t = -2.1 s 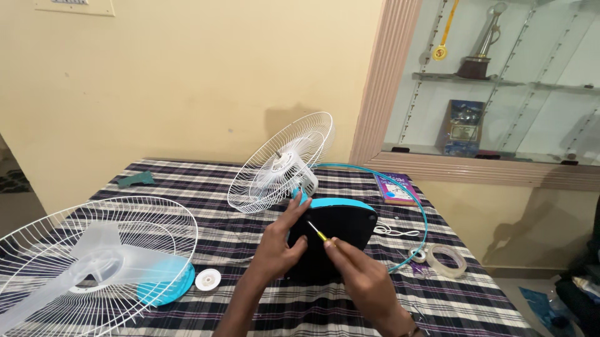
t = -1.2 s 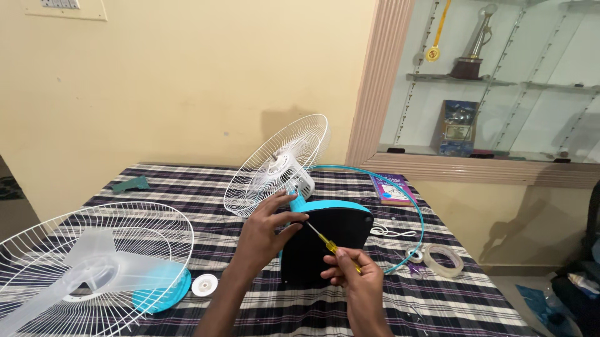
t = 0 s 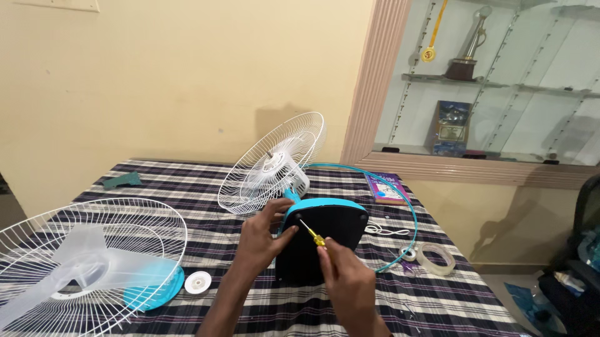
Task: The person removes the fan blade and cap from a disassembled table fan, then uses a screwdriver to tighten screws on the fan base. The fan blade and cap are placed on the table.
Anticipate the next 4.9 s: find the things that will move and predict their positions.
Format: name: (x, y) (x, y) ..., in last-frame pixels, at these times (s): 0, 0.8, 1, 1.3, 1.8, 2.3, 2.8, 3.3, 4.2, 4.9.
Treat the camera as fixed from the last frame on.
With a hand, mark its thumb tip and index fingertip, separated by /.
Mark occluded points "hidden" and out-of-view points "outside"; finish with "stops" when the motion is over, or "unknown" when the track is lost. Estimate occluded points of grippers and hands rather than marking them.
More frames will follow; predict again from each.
yellow-handled screwdriver: (319, 241) (330, 250) (342, 247) (354, 240) (319, 245) (314, 251) (314, 252) (315, 250) (313, 248) (312, 246)
left hand: (299, 229)/(293, 203) (287, 217)/(291, 201) (292, 216)/(298, 205) (292, 214)/(300, 207) (292, 212)/(295, 214) (288, 217)/(291, 212) (286, 215)/(289, 214) (287, 216)/(290, 215) (287, 216)/(291, 215) (275, 219)/(291, 210)
right hand: (320, 253)/(327, 243) (334, 257)/(335, 247) (350, 255)/(347, 250) (368, 246)/(365, 249) (321, 256)/(323, 239) (317, 260)/(320, 248) (317, 260)/(319, 248) (317, 257)/(318, 247) (314, 258)/(319, 244) (324, 260)/(309, 246)

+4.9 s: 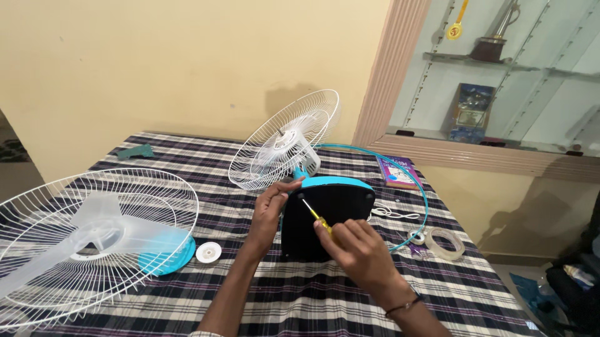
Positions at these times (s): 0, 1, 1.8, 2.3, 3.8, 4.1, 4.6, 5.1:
yellow-handled screwdriver: (322, 222) (329, 227) (327, 222) (329, 220) (337, 217) (343, 213) (334, 222) (325, 228)
left hand: (284, 194)/(301, 186) (302, 204)/(303, 188) (301, 203)/(303, 186) (293, 202)/(302, 187) (282, 194)/(298, 191) (292, 200)/(297, 193) (298, 203)/(298, 191) (299, 199)/(299, 191)
right hand: (332, 237)/(318, 223) (341, 233)/(330, 232) (335, 226)/(325, 223) (330, 226)/(331, 213) (337, 226)/(340, 209) (355, 217)/(342, 212) (347, 223)/(324, 224) (332, 231)/(321, 226)

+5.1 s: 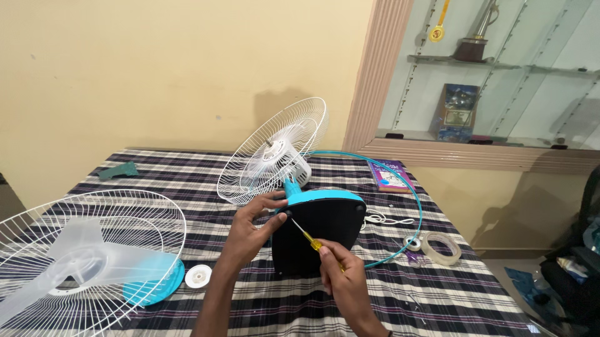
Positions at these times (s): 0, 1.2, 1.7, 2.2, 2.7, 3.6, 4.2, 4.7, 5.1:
yellow-handled screwdriver: (316, 244) (316, 239) (301, 235) (344, 223) (319, 242) (317, 242) (316, 241) (304, 237) (314, 241)
left hand: (286, 216)/(286, 208) (285, 217)/(289, 205) (280, 215)/(286, 207) (275, 211)/(279, 191) (286, 217)/(283, 192) (286, 214)/(288, 200) stops
right hand: (323, 248)/(312, 242) (321, 241)/(316, 235) (308, 254)/(306, 233) (354, 228)/(341, 221) (334, 240)/(312, 243) (326, 243)/(316, 242) (323, 244)/(317, 240) (307, 253)/(311, 238) (319, 247)/(318, 239)

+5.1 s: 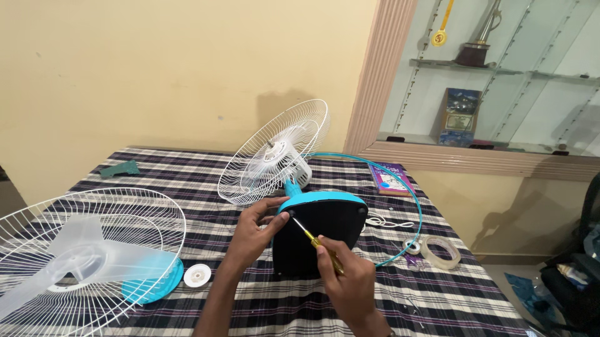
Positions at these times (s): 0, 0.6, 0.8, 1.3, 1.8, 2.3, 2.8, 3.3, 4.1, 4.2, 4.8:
yellow-handled screwdriver: (315, 242) (315, 241) (316, 241) (313, 238) (310, 245) (313, 242) (341, 229) (323, 239) (316, 243) stops
right hand: (320, 247)/(319, 240) (321, 246)/(319, 238) (321, 246)/(320, 237) (314, 246)/(318, 232) (314, 257)/(305, 243) (318, 255)/(308, 242) (340, 241)/(350, 218) (332, 244)/(320, 238) (328, 243)/(312, 246) stops

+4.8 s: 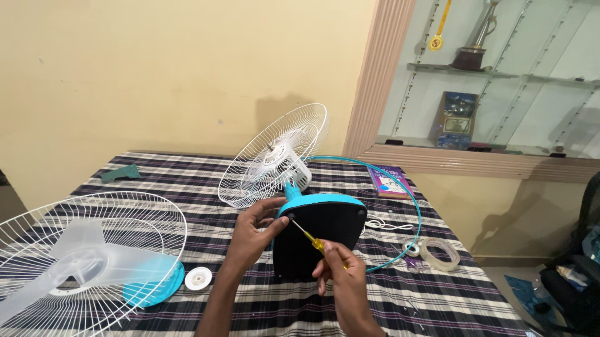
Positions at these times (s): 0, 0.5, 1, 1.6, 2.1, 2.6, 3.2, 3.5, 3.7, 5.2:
yellow-handled screwdriver: (318, 244) (306, 242) (317, 244) (316, 244) (315, 242) (310, 246) (329, 240) (343, 237) (333, 240) (375, 297)
left hand: (287, 219)/(286, 202) (286, 220)/(286, 203) (289, 220)/(287, 203) (289, 220)/(287, 204) (289, 220)/(288, 203) (287, 220)/(287, 203) (288, 222)/(287, 202) (290, 226)/(294, 209) (289, 223)/(292, 213) (304, 227)/(290, 208)
right hand: (329, 245)/(314, 246) (306, 258)/(311, 240) (320, 251)/(320, 240) (320, 251)/(319, 240) (315, 252)/(319, 238) (315, 262)/(306, 244) (328, 250)/(333, 231) (342, 245)/(344, 230) (334, 248)/(335, 235) (377, 306)/(379, 299)

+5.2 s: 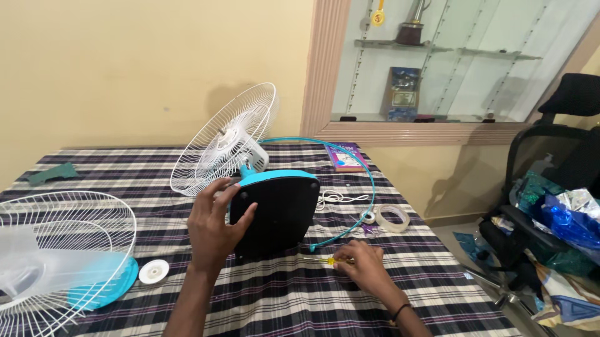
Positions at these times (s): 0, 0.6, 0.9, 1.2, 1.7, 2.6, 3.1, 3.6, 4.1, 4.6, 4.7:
small black rubber foot with screw: (244, 196) (244, 196) (244, 196) (244, 196) (244, 196) (243, 194) (243, 196) (243, 197) (243, 204) (266, 203) (271, 200)
left hand: (254, 203)/(236, 185) (332, 266)/(334, 251) (316, 244)/(318, 231) (246, 200)/(246, 190) (227, 201)/(226, 198) (237, 205)/(236, 202) (238, 208)/(239, 205) (239, 207)/(239, 204) (236, 206)/(236, 204) (259, 212)/(257, 202) (270, 208)/(269, 200)
right hand: (335, 268)/(336, 262) (344, 260)/(344, 253) (342, 250)/(341, 247) (301, 238)/(299, 231) (243, 202)/(245, 187) (247, 198)/(249, 192) (244, 199)/(248, 190) (247, 197)/(247, 191) (249, 207)/(248, 201) (269, 210)/(272, 205) (275, 207)/(276, 204)

